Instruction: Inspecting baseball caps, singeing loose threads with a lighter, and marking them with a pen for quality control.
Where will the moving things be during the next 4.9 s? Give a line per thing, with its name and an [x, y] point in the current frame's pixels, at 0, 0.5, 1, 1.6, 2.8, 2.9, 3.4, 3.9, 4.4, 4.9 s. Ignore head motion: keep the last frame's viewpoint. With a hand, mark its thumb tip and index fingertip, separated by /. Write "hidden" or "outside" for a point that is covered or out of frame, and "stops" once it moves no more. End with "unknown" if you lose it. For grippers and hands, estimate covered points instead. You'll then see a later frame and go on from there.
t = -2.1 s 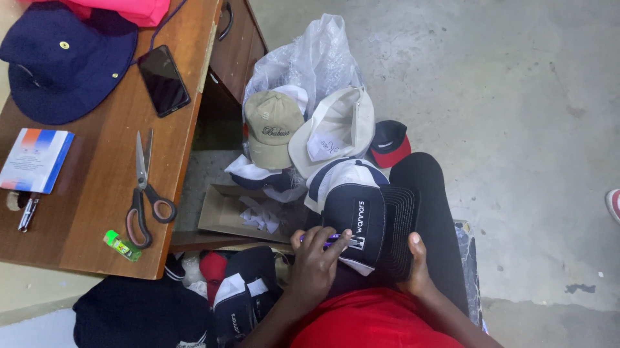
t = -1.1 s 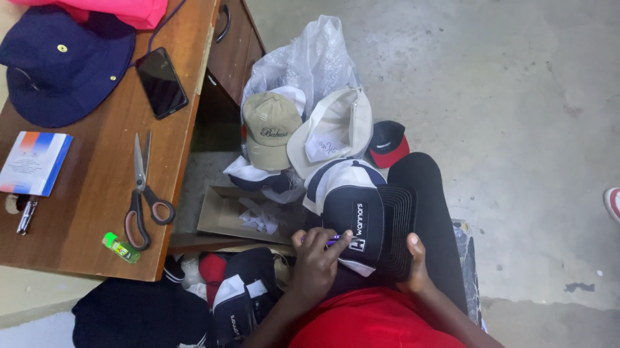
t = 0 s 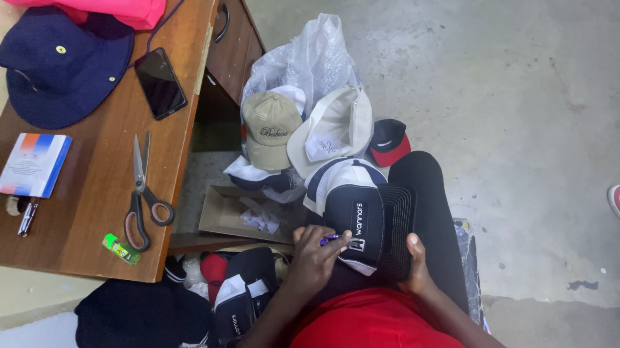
purple thread snips: [330, 238] [332, 237] [332, 238] [333, 238] [353, 267] [354, 266] hidden hidden hidden hidden
left hand: [342, 249]/[351, 233] [337, 252]/[351, 232] [342, 248]/[350, 231] [346, 250]/[351, 229] [364, 259]/[355, 236] [364, 260]/[356, 236] [361, 253]/[356, 235] stops
right hand: [413, 236]/[389, 233] [416, 235]/[392, 244] [417, 233]/[387, 232] [418, 233]/[397, 244] [418, 235]/[389, 220] [420, 237]/[393, 222] [420, 234]/[394, 217] [422, 236]/[398, 222] stops

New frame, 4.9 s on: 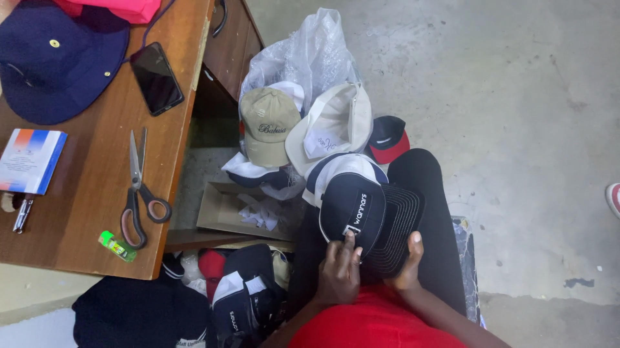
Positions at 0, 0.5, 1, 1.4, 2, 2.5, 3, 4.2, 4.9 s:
black and white mesh cap: [369, 221] [370, 221] [361, 227] [356, 224] stops
left hand: [358, 253]/[351, 231] [352, 252]/[352, 233] [343, 251]/[343, 233] [335, 246]/[340, 224] [335, 244]/[337, 228] [337, 248]/[340, 228] [337, 246]/[337, 227] [336, 244]/[339, 227] [333, 242]/[335, 227]
right hand: [419, 236]/[392, 222] [419, 236]/[395, 219] [400, 250]/[379, 225] [390, 260]/[370, 222] [394, 260]/[369, 226] [385, 251]/[364, 223] [386, 249]/[368, 222] [385, 244]/[365, 221] [389, 252]/[369, 222]

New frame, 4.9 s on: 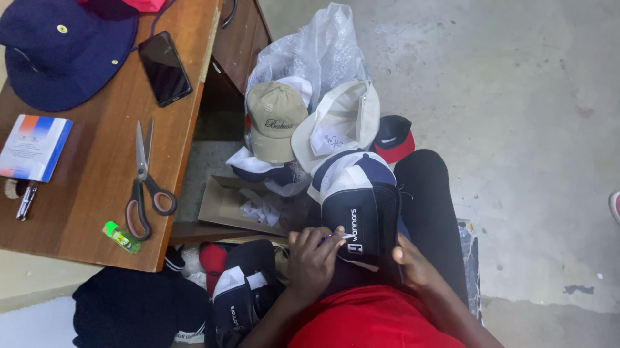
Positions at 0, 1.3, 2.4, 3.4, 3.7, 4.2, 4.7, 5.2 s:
purple thread snips: [330, 236] [327, 225] [325, 222] [331, 232] [330, 231] [331, 229] [327, 229] [324, 229]
left hand: [339, 243]/[342, 228] [338, 234]/[341, 217] [341, 229]/[346, 215] [344, 240]/[347, 223] [342, 239]/[346, 223] [343, 234]/[346, 220] [338, 233]/[345, 223] [337, 236]/[343, 222]

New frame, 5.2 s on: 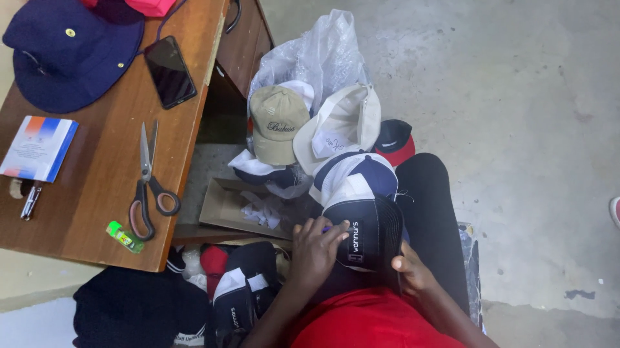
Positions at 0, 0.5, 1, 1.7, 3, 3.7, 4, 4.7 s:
black and white mesh cap: [362, 230] [362, 231] [366, 231] [369, 227] [372, 234] [398, 215] [379, 222] [371, 222]
purple thread snips: [328, 229] [328, 230] [335, 246] [350, 281] [128, 199] [118, 195] stops
green lighter: [126, 237] [126, 237] [126, 237] [126, 237] hidden [110, 247] [331, 238] [328, 242]
left hand: [341, 237]/[347, 223] [344, 238]/[348, 223] [329, 226]/[338, 217] [368, 302]/[393, 286] [128, 205]/[117, 196] [107, 242]/[108, 243] [326, 248]/[342, 239] [323, 232]/[328, 254]
right hand: [393, 264]/[374, 228] [393, 264]/[374, 226] [405, 259]/[385, 230] [418, 242]/[396, 231] [411, 252]/[390, 240] [445, 260]/[425, 239] [413, 278]/[396, 262] [379, 304]/[371, 258]

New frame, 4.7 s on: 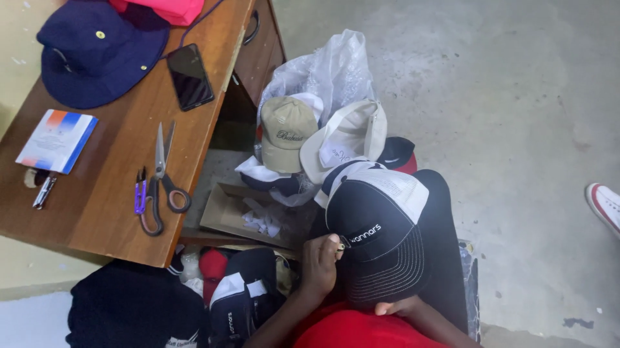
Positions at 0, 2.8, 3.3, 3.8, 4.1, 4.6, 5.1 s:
black and white mesh cap: [378, 232] hidden hidden hidden [395, 232] [387, 233] [385, 235]
green lighter: [339, 248] [361, 249] [362, 249] [357, 250] [353, 242] hidden hidden
left hand: [334, 239]/[338, 261] [352, 238]/[350, 265] [353, 237]/[352, 265] [349, 240]/[348, 263] [346, 233]/[345, 256] [348, 235]/[344, 257] [342, 231]/[339, 253]

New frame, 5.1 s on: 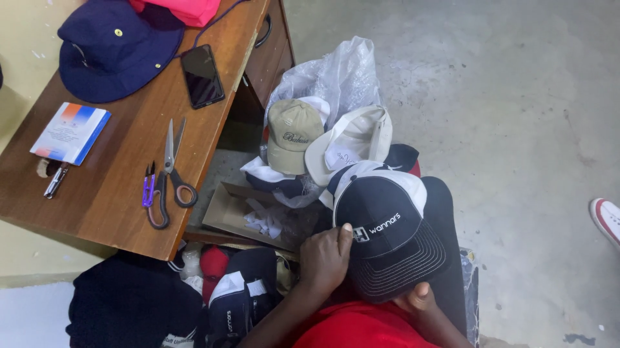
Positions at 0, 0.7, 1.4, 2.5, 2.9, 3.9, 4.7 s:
black and white mesh cap: [388, 233] [389, 234] [379, 224] [278, 286] stops
purple thread snips: [148, 186] [148, 186] [148, 186] [148, 186] [148, 186] hidden [427, 229]
green lighter: hidden [370, 252] [385, 276] [226, 208] [153, 213] [165, 207] [165, 207]
navy and white mesh cap: [350, 178] [350, 178] [350, 178] [385, 217] [387, 222] [402, 209] [411, 205]
left hand: [346, 227]/[342, 249] [361, 241]/[353, 266] [383, 302]/[380, 272] [229, 209]/[209, 189] [153, 217]/[145, 212] [378, 219]/[385, 209] [383, 258]/[390, 218]
right hand: [426, 288]/[397, 253] [430, 276]/[402, 247] [370, 259]/[370, 257] [403, 217]/[402, 212] [398, 225]/[398, 224] [399, 215]/[391, 222] [438, 204]/[431, 207]

